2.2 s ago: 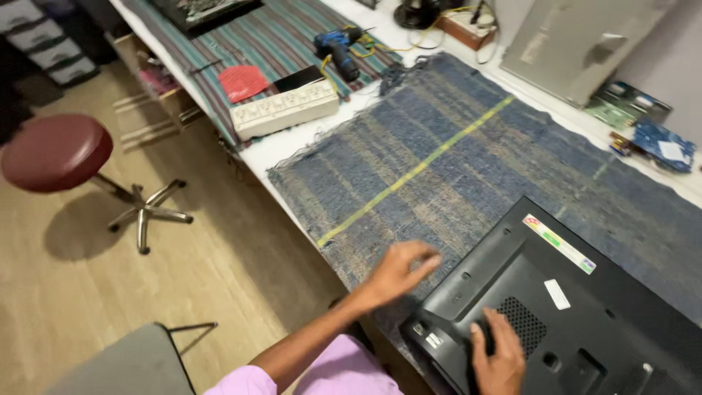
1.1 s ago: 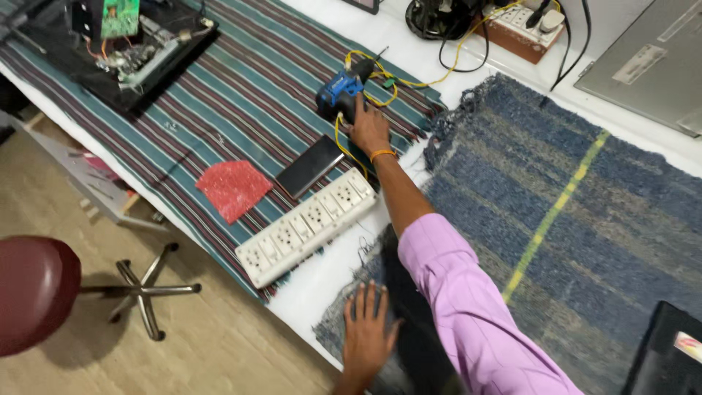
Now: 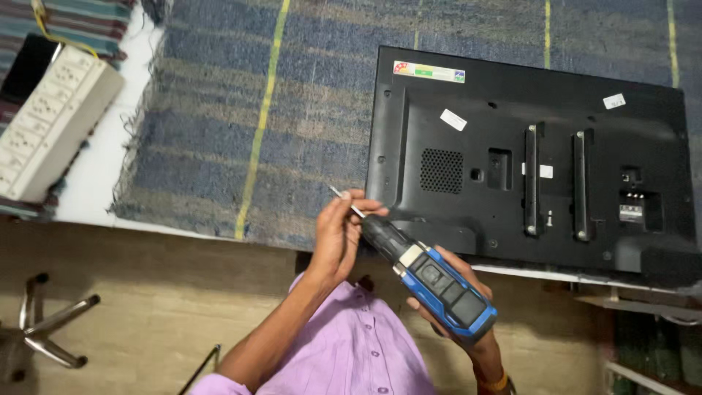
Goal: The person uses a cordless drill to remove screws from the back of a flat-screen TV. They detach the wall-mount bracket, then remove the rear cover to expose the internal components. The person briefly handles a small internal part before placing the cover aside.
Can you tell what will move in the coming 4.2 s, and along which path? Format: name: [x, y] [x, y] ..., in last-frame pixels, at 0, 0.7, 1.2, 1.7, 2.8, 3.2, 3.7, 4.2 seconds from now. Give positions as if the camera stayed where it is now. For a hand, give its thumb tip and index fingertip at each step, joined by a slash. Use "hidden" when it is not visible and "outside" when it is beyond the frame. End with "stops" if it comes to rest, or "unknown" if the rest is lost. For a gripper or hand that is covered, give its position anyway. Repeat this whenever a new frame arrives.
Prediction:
blue and black cordless drill: [437, 285] [515, 220] [662, 174] [666, 146] outside outside outside [694, 82]
left hand: [341, 192]/[362, 191] [418, 174]/[430, 186] [531, 152]/[528, 125] [531, 151]/[523, 133] [516, 145]/[513, 132] [511, 142]/[512, 134] [508, 139]/[500, 128] [504, 140]/[506, 130]
right hand: [410, 299]/[436, 252] [476, 270]/[510, 235] [600, 210]/[624, 195] [615, 194]/[645, 167] [678, 152]/[680, 117] [701, 184]/outside [686, 177]/[689, 146] [671, 129]/[669, 123]

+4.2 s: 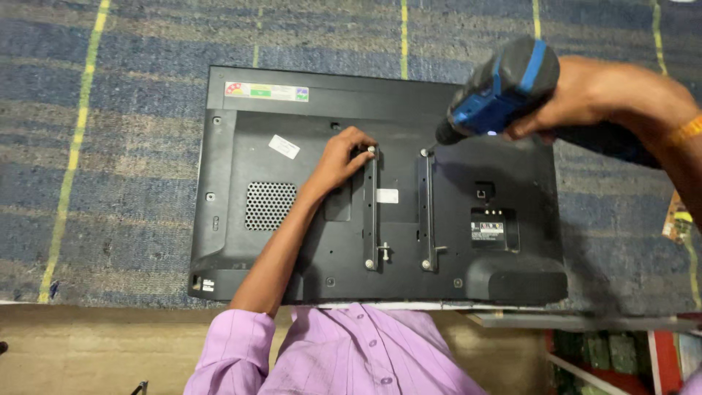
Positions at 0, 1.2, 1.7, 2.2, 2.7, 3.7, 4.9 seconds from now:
blue and black cordless drill: [499, 93] [553, 157] [503, 172] [455, 205] stops
left hand: [371, 154]/[372, 143] [420, 150]/[413, 138] [426, 157]/[424, 146] [420, 148]/[419, 140] [423, 156]/[417, 143] [427, 181]/[435, 174] [424, 170]/[421, 156]
right hand: [509, 137]/[510, 130] [535, 197]/[551, 167] [507, 193]/[516, 144] [477, 230]/[459, 180] [475, 199]/[470, 159] outside [462, 117]/[461, 95]

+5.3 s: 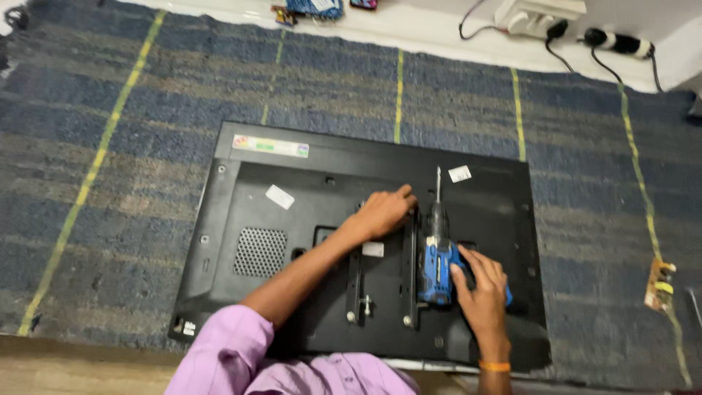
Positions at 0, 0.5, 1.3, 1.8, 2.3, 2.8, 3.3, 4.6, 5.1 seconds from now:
blue and black cordless drill: [439, 267] [439, 267] [439, 267] [531, 378] outside outside [511, 349] [595, 375] [558, 328]
black metal wall-mount bracket: [411, 266] [411, 266] [411, 266] [411, 266] [411, 266] [411, 266] [411, 266] [415, 232] [234, 145]
left hand: [407, 216]/[409, 205] [409, 226]/[404, 205] [392, 159]/[398, 174] [393, 294]/[384, 282] [417, 334]/[399, 317] [420, 332]/[403, 321] [413, 329]/[408, 322] [404, 237]/[403, 241] [222, 177]/[220, 180]
right hand: [454, 268]/[461, 248] [449, 272]/[460, 251] [455, 285]/[460, 235] outside/[527, 371] outside outside outside/[512, 329] outside [533, 347]/[543, 322]

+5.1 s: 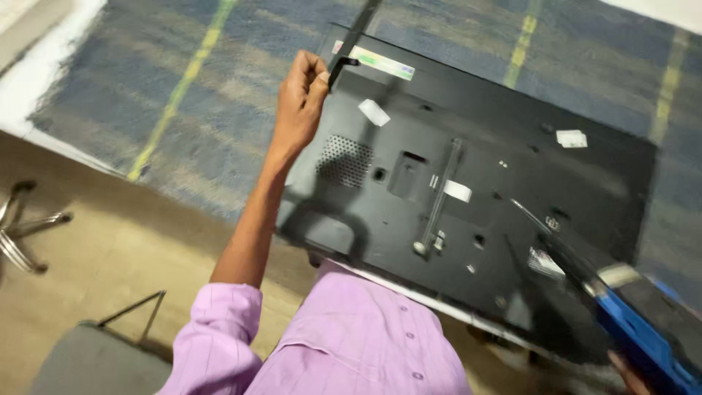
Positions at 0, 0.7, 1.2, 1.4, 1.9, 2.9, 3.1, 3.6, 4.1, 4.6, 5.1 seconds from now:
blue and black cordless drill: [642, 329] [629, 336] [593, 393] outside outside [571, 304] [553, 270] [533, 393] [513, 391] [524, 350] [516, 294]
black metal wall-mount bracket: [354, 35] [257, 68] [247, 82] stops
left hand: [325, 76]/[321, 79] [280, 91]/[274, 77] [626, 190]/[631, 182] [636, 191]/[646, 186] [515, 107]/[516, 118] [332, 120]/[341, 133] [217, 110]/[228, 108] [339, 166]/[331, 154] [425, 274]/[425, 255] [425, 274]/[429, 257] [428, 269]/[430, 248]
right hand: [597, 342]/[614, 323] [590, 358]/[627, 333] [558, 370]/[617, 375] [542, 376]/[600, 381] [537, 378]/[591, 373] [526, 312]/[581, 283] [514, 287]/[556, 250] outside/[540, 354] outside/[523, 379] [496, 387]/[524, 321] [508, 341]/[522, 272]

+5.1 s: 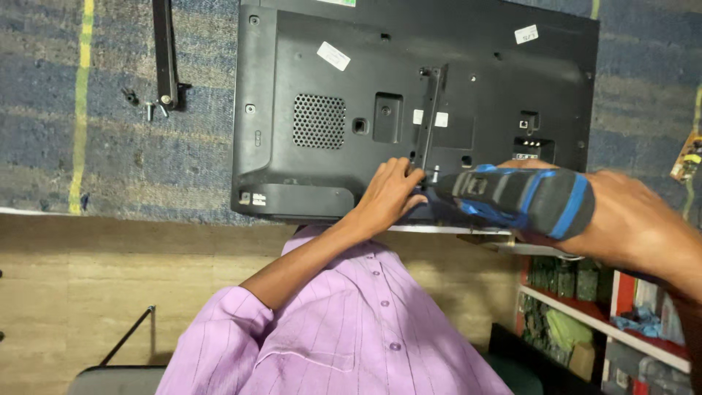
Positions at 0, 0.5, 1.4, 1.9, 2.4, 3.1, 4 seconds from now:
blue and black cordless drill: [518, 197] [578, 219] [536, 179] [528, 178] [553, 193] [516, 195] [491, 151]
black metal wall-mount bracket: [430, 123] [434, 122] [165, 46] stops
left hand: [423, 198]/[420, 178] [409, 173]/[402, 163] [180, 122]/[148, 109] [409, 57]/[413, 44] [95, 80]/[91, 73] [425, 169]/[391, 123] [421, 167]/[395, 127]
right hand: [520, 240]/[514, 176] [570, 255]/[573, 191] [509, 209]/[525, 180] [502, 205]/[529, 168] [523, 221]/[543, 177] [509, 223]/[511, 174] [515, 182]/[482, 135]

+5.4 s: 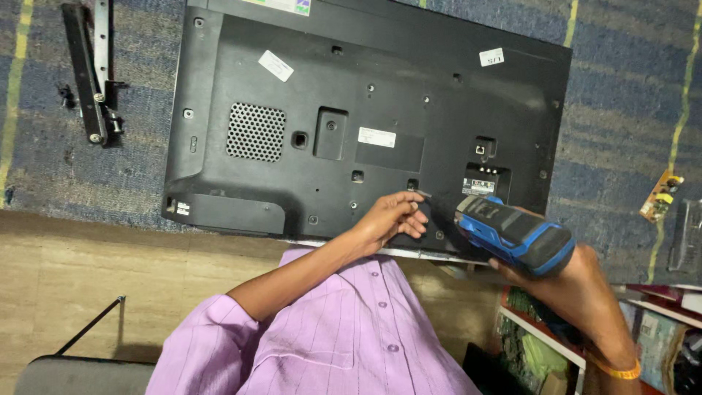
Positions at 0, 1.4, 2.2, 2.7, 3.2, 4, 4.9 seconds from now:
blue and black cordless drill: [511, 233] [551, 217] [559, 116] [554, 117] [558, 116] [549, 114] [551, 117]
left hand: [413, 205]/[424, 203] [402, 182]/[420, 196] [423, 145]/[434, 147] [422, 154]/[432, 160] [421, 152]/[431, 158] [415, 153]/[425, 160] [411, 151]/[424, 160]
right hand: [498, 267]/[510, 227] [535, 256]/[541, 199] [530, 145]/[552, 123] [529, 149]/[547, 126] [532, 146]/[550, 127] [527, 145]/[549, 128] [526, 148]/[549, 128]

